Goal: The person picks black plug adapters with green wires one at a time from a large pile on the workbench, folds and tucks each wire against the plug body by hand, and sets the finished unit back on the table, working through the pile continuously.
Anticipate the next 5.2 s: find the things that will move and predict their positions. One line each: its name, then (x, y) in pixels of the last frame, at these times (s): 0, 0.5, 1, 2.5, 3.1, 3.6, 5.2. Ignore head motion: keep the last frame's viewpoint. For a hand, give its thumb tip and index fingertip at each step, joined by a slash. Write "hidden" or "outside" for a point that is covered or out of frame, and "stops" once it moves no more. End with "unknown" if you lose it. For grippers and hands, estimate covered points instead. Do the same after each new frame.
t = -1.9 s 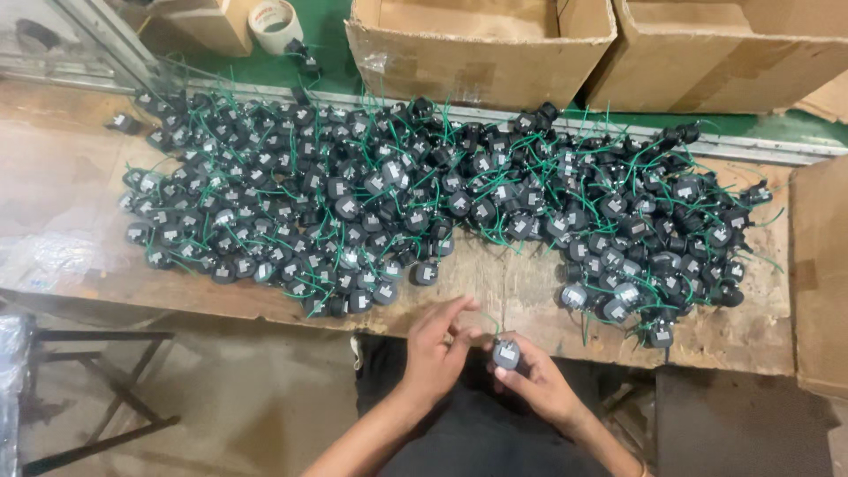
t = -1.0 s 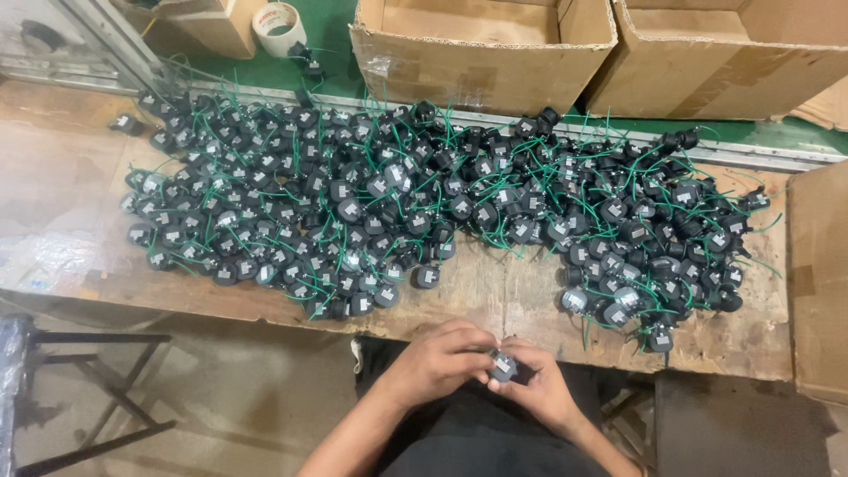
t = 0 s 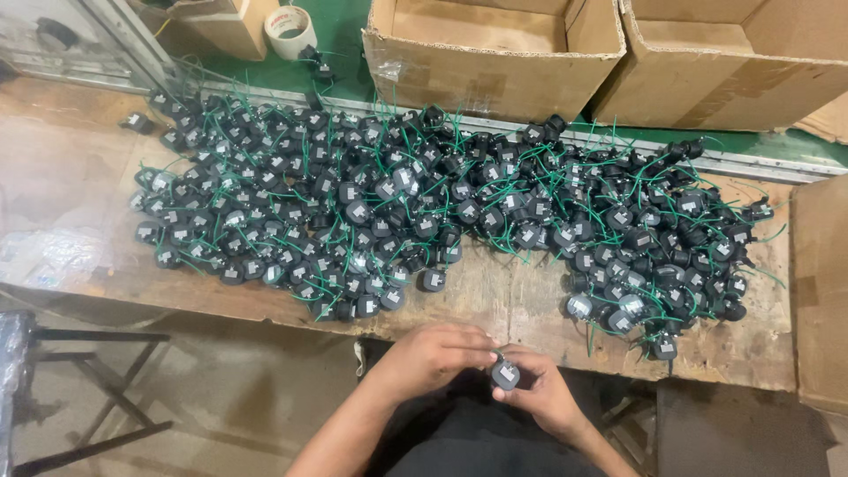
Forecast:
black plug adapter with green wire: (505, 375) (496, 374) (520, 364) hidden hidden hidden hidden
black plug adapter with green wire: (392, 298) (392, 298) (394, 296) (498, 366) (494, 384) (529, 388) hidden
black plug adapter with green wire: (433, 280) (433, 280) (433, 280) (433, 280) (433, 280) (423, 279) (469, 332)
left hand: (470, 366)/(489, 359) (504, 376)/(474, 370) (421, 325)/(402, 309) (487, 350)/(485, 343) (492, 370)/(476, 360) (451, 301)/(443, 287) (459, 335)/(458, 324)
right hand: (495, 396)/(489, 373) (498, 389)/(498, 361) (502, 376)/(512, 342) (485, 388)/(487, 346) (478, 394)/(483, 372) (489, 390)/(514, 383) (735, 307)/(838, 271)

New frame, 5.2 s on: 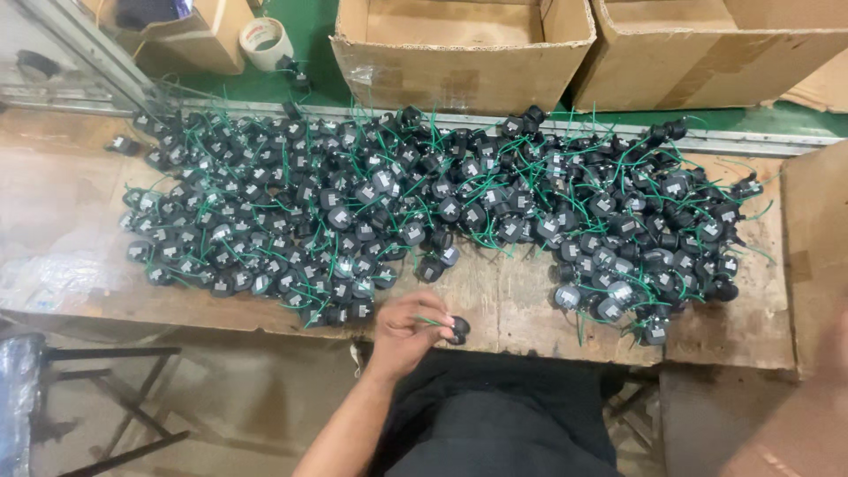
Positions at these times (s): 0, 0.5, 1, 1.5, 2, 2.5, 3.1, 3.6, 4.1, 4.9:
black plug adapter with green wire: (457, 330) (498, 328) (510, 339) (515, 338) (517, 341) (533, 342) hidden hidden hidden hidden
black plug adapter with green wire: (429, 269) (429, 269) (453, 291) (478, 312) (502, 334) (501, 336) (499, 338) (512, 347) (540, 352) (526, 359)
black plug adapter with green wire: (448, 254) (448, 254) (449, 256) (453, 267) (430, 269) (430, 269) (430, 269) (430, 269) (457, 297) (502, 344)
left hand: (453, 332)/(451, 321) (487, 339)/(483, 329) (437, 262)/(439, 251) (446, 290)/(460, 282) (496, 331)/(505, 321) (501, 291)/(492, 280) (489, 315)/(499, 308) (505, 320)/(488, 313) (473, 247)/(483, 239) (498, 281)/(478, 272)
right hand: (727, 287)/(830, 245) (486, 345)/(486, 330) (492, 344)/(497, 315) (494, 348)/(502, 303) (493, 350)/(499, 321) (509, 337)/(532, 323) (483, 358)/(488, 316) (491, 355)/(511, 329) (497, 350)/(513, 328) (488, 361)/(494, 333)

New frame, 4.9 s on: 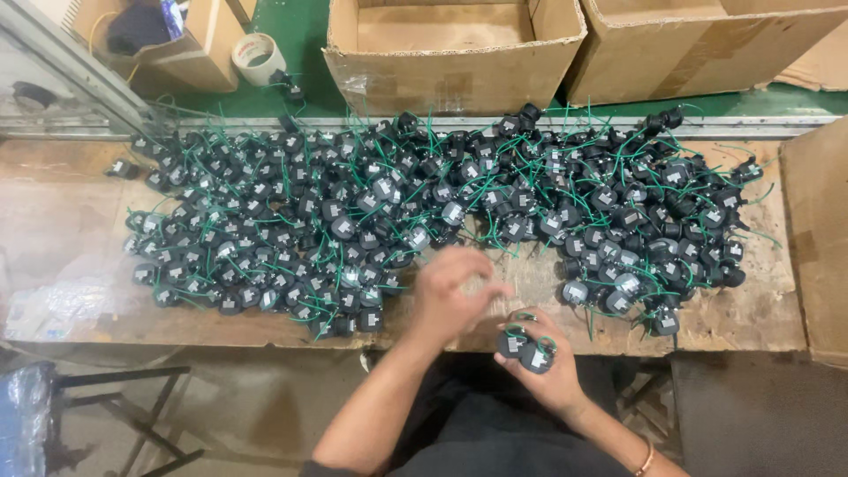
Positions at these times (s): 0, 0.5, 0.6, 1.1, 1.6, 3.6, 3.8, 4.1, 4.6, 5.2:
black plug adapter with green wire: (537, 356) (565, 335) (553, 334) (554, 349) (562, 352) hidden hidden hidden hidden hidden
black plug adapter with green wire: (513, 343) (545, 313) (537, 310) (539, 331) (548, 334) hidden hidden hidden hidden hidden
black plug adapter with green wire: hidden (522, 331) (520, 333) (512, 345) (517, 345) hidden hidden hidden hidden hidden
black plug adapter with green wire: hidden hidden (435, 274) (435, 274) hidden (430, 297) (425, 304) (507, 349) (497, 366) (507, 367)
left hand: (504, 280)/(483, 272) (503, 292)/(491, 282) (516, 320)/(509, 308) (511, 336)/(496, 328) (469, 229)/(468, 230) (439, 298)/(426, 282) (431, 303)/(425, 283) (497, 336)/(503, 328) (506, 353)/(488, 345) (504, 356)/(496, 348)
right hand: (499, 360)/(503, 333) (542, 335)/(538, 301) (533, 335)/(522, 303) (528, 350)/(524, 318) (531, 356)/(531, 317) unknown

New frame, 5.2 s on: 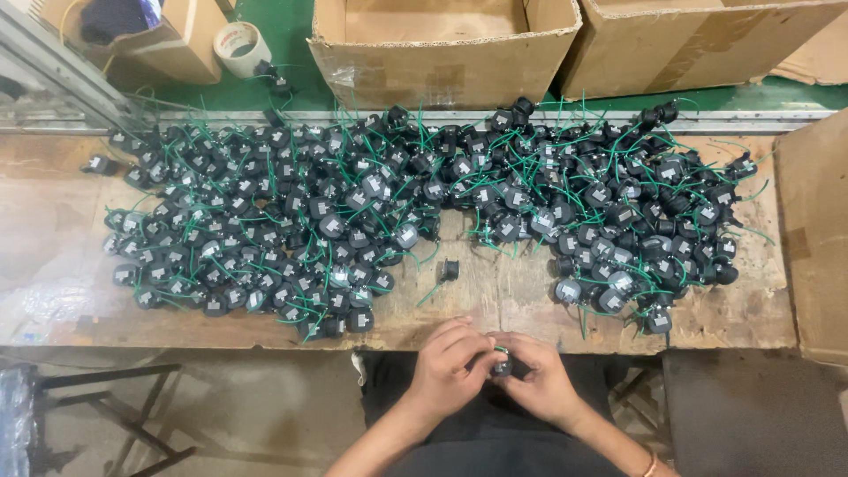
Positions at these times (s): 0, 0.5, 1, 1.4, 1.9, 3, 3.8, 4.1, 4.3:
black plug adapter with green wire: (500, 366) (514, 354) hidden hidden hidden hidden hidden hidden hidden
black plug adapter with green wire: (448, 270) (448, 270) (514, 368) (509, 369) (510, 371) hidden hidden hidden hidden
black plug adapter with green wire: hidden hidden hidden hidden (380, 230) (501, 362) (521, 347) (508, 363) (504, 371)
left hand: (496, 355)/(489, 347) (428, 294)/(427, 291) (499, 354)/(509, 343) (508, 357)/(485, 348) (399, 235)/(391, 227) (502, 353)/(483, 349) (495, 359)/(494, 333) (485, 357)/(488, 338) (481, 361)/(482, 353)
right hand: (493, 376)/(491, 345) (501, 362)/(498, 332) (487, 377)/(492, 353) (487, 376)/(490, 356) (493, 372)/(482, 347) (486, 377)/(490, 355) (511, 363)/(502, 339) (492, 379)/(491, 351) (486, 385)/(486, 357)

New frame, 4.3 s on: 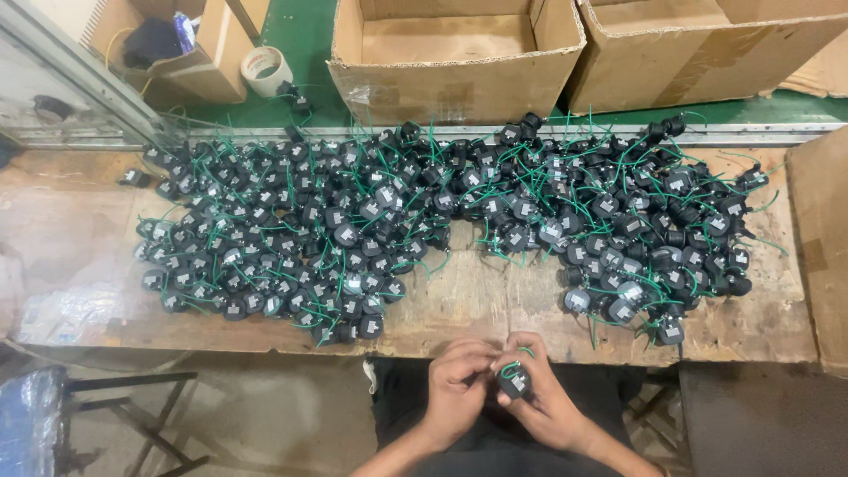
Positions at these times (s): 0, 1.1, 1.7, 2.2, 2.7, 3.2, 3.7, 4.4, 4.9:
black plug adapter with green wire: (514, 382) (525, 374) (532, 363) (532, 388) hidden hidden hidden hidden hidden
black plug adapter with green wire: (415, 248) (413, 250) (500, 353) (507, 378) (544, 349) hidden hidden hidden hidden
black plug adapter with green wire: hidden hidden (408, 273) (408, 273) (457, 314) (515, 365) (521, 361) (523, 371) (533, 352)
left hand: (491, 371)/(492, 363) (415, 276)/(427, 259) (487, 328)/(493, 323) (511, 364)/(496, 352) (418, 293)/(433, 278) (525, 344)/(521, 335) (500, 357)/(512, 350) (510, 345)/(520, 335) (525, 369)/(502, 366)
right hand: (496, 396)/(496, 367) (508, 395)/(505, 371) (505, 377)/(502, 345) (502, 391)/(504, 360) (542, 366)/(535, 333) (536, 359)/(519, 330) (529, 371)/(523, 327) (542, 363)/(534, 319) (534, 381)/(543, 341)

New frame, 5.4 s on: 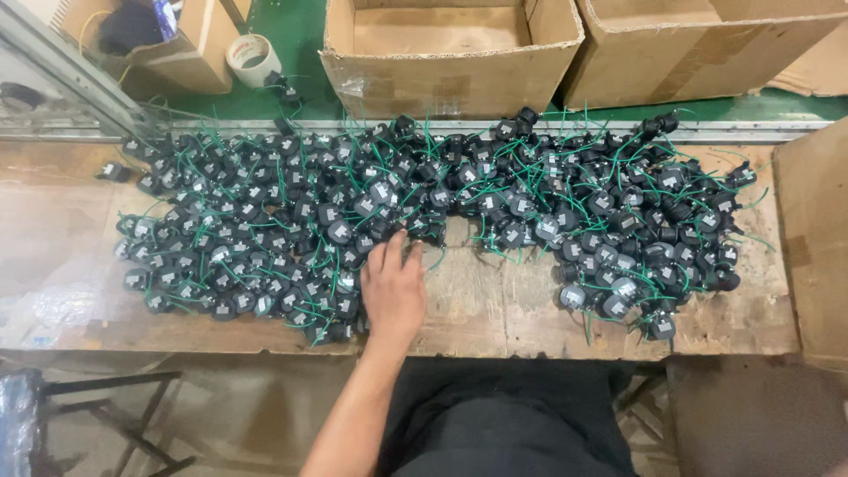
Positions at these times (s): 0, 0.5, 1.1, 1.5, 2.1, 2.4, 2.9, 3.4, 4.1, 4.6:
black plug adapter with green wire: (401, 249) (447, 302) (506, 369) (499, 373) (507, 380) (504, 370) hidden hidden hidden hidden
bunch of black plug adapters with green wires: hidden hidden (355, 295) (355, 295) (353, 290) (411, 277) (493, 279) (484, 279) stops
black plug adapter with green wire: hidden hidden hidden hidden hidden hidden hidden (440, 309) (470, 353) (493, 387)
left hand: (419, 273)/(416, 247) (464, 310)/(458, 297) (486, 345)/(493, 339) (508, 362)/(481, 358) (365, 312)/(311, 292) (426, 293)/(377, 261) (490, 302)/(456, 253) (428, 322)/(436, 299) (496, 368)/(495, 356) (497, 373)/(475, 364)

